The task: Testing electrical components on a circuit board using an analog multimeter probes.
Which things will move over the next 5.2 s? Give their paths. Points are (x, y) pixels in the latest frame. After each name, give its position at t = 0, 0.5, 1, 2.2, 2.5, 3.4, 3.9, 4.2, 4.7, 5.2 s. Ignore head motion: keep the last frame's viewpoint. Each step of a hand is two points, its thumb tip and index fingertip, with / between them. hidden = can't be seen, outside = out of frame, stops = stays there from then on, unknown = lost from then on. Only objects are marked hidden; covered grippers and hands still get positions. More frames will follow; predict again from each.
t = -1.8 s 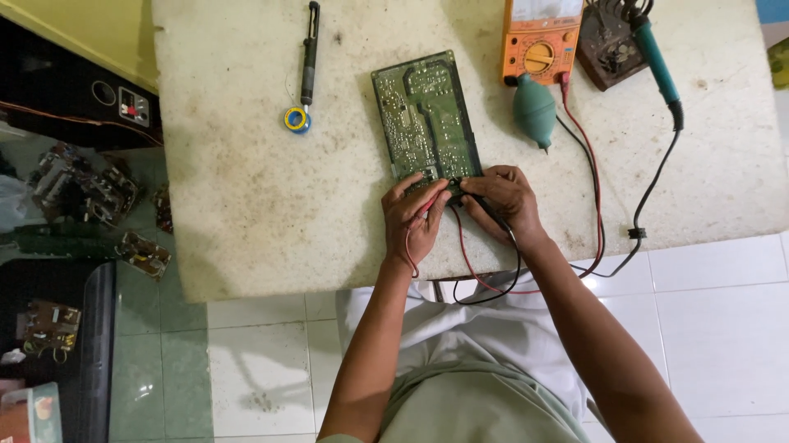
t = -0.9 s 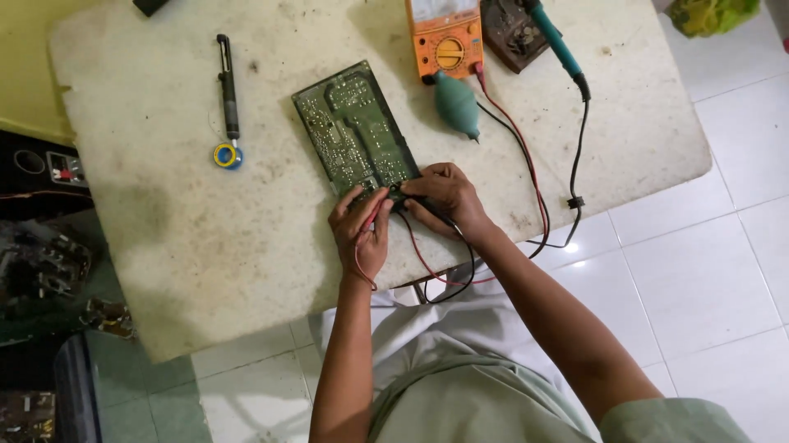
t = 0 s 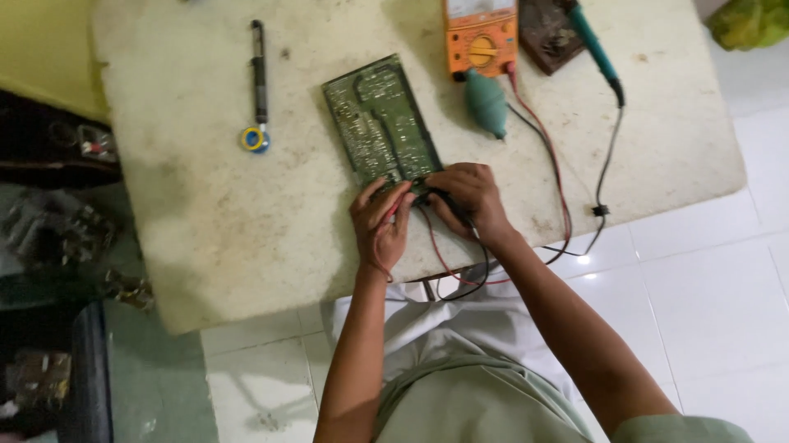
red multimeter probe: (393, 209) (385, 208) (391, 209) (392, 209) (391, 208) (390, 207) (386, 201) (384, 176) (384, 162) (385, 158)
left hand: (413, 194)/(409, 184) (404, 194)/(398, 183) (409, 194)/(400, 182) (410, 193)/(402, 181) (408, 193)/(401, 182) (407, 192)/(400, 181) (407, 188)/(401, 178) (404, 165)/(404, 159) (404, 156)/(406, 162) (405, 153)/(406, 161)

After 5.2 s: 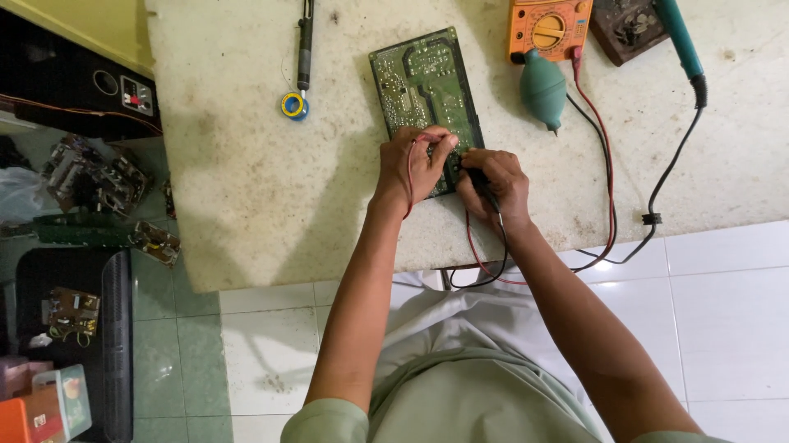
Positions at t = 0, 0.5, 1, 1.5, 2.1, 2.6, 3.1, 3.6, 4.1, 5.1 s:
red multimeter probe: (428, 138) (420, 137) (419, 138) (422, 137) (419, 135) (420, 131) (417, 128) stops
left hand: (450, 135)/(449, 143) (445, 133)/(445, 140) (447, 129)/(446, 137) (450, 129)/(446, 137) (446, 125)/(445, 132) (449, 122)/(446, 126) (445, 120)/(443, 125) (443, 115)/(443, 120) stops

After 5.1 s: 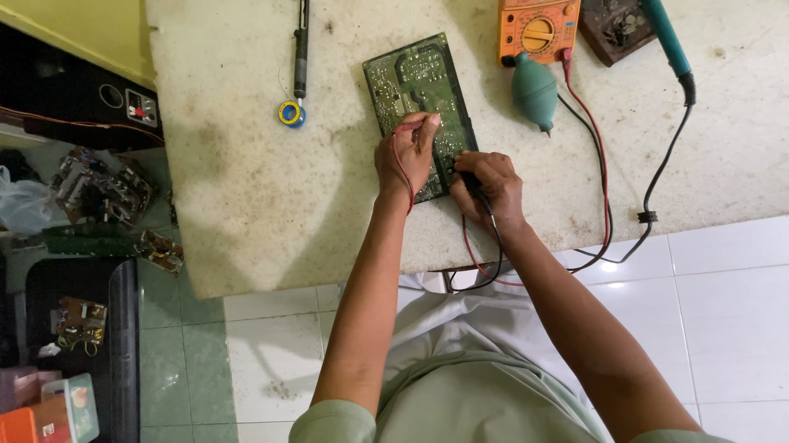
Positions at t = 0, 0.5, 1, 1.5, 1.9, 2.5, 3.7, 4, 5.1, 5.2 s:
red multimeter probe: (408, 127) (408, 126) (406, 127) (406, 127) (405, 127) (406, 126) (410, 120) (411, 119) (401, 108) (400, 108)
left hand: (437, 115)/(436, 121) (435, 114)/(434, 119) (434, 116)/(432, 120) (436, 118)/(436, 123) (434, 115)/(434, 121) (436, 115)/(436, 119) (434, 104)/(432, 103) (437, 106)/(434, 105) (424, 93)/(422, 92) (424, 93)/(423, 93)

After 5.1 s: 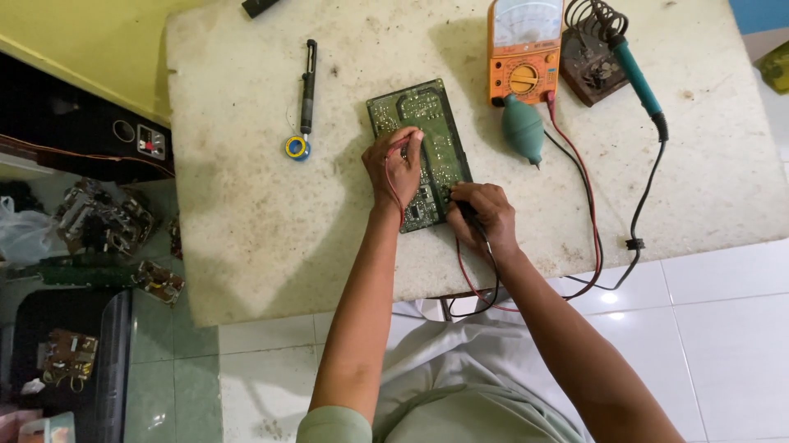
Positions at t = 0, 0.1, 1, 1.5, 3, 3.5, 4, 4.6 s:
red multimeter probe: (399, 144) (399, 144) (395, 143) (392, 143) (338, 203) stops

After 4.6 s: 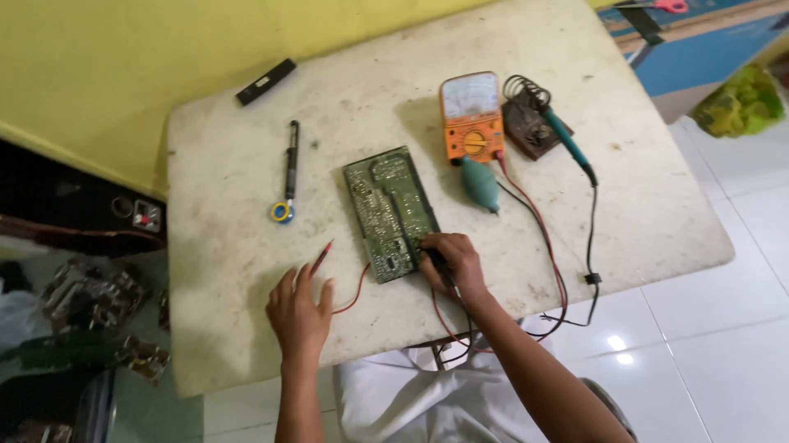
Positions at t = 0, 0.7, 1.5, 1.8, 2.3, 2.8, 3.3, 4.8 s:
red multimeter probe: (320, 258) (317, 235) (330, 237) (330, 235) stops
left hand: (330, 282)/(309, 267) (316, 252)/(325, 238) (324, 249)/(337, 235) (323, 248)/(338, 236) (323, 248)/(338, 236) (326, 247)/(340, 237) (326, 247)/(340, 237) (342, 243)/(341, 232)
right hand: (426, 255)/(422, 246) (424, 254)/(422, 246) (422, 255)/(419, 243) (427, 254)/(423, 245) (428, 253)/(423, 246) (423, 253)/(420, 247) (424, 253)/(422, 247) (393, 277)/(411, 235)

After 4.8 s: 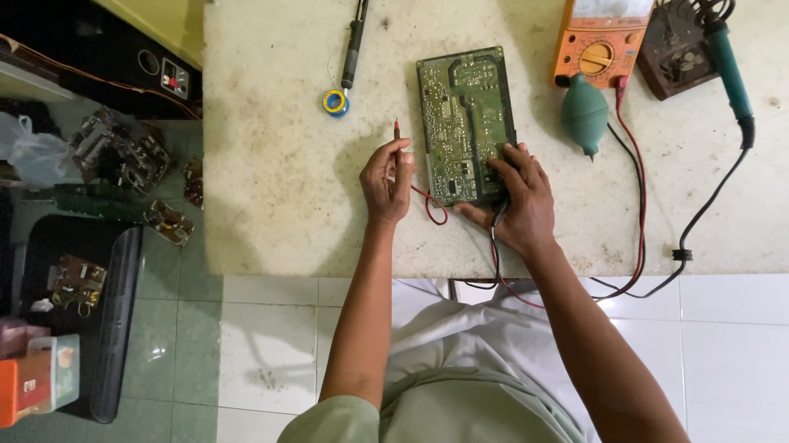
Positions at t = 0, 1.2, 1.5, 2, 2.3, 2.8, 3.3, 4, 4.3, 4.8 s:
green circuit board: (467, 126) (467, 126) (467, 126) (469, 103) (470, 102) (460, 114) (451, 126) stops
red multimeter probe: (397, 139) (399, 139) (400, 139) (395, 123) (365, 78) (356, 112) (354, 143) (351, 145) (367, 149) (363, 142)
black multimeter probe: (501, 209) (503, 208) (502, 209) (531, 196) (512, 200) (524, 184) (536, 189) (548, 191) (547, 185) (524, 188)
left hand: (408, 155)/(408, 142) (410, 157)/(411, 145) (411, 157)/(411, 145) (400, 156)/(405, 136) (384, 104)/(387, 88) (393, 135)/(381, 121) (395, 166)/(381, 157) (390, 166)/(380, 158) (387, 160)/(377, 152) (368, 149)/(353, 136)
right hand: (456, 206)/(490, 163) (456, 206)/(490, 164) (455, 206)/(490, 164) (509, 169)/(539, 144) (475, 183)/(507, 173) (524, 157)/(532, 141) (528, 159)/(532, 153) (554, 174)/(549, 156) (562, 178)/(547, 145) (556, 184)/(538, 165)

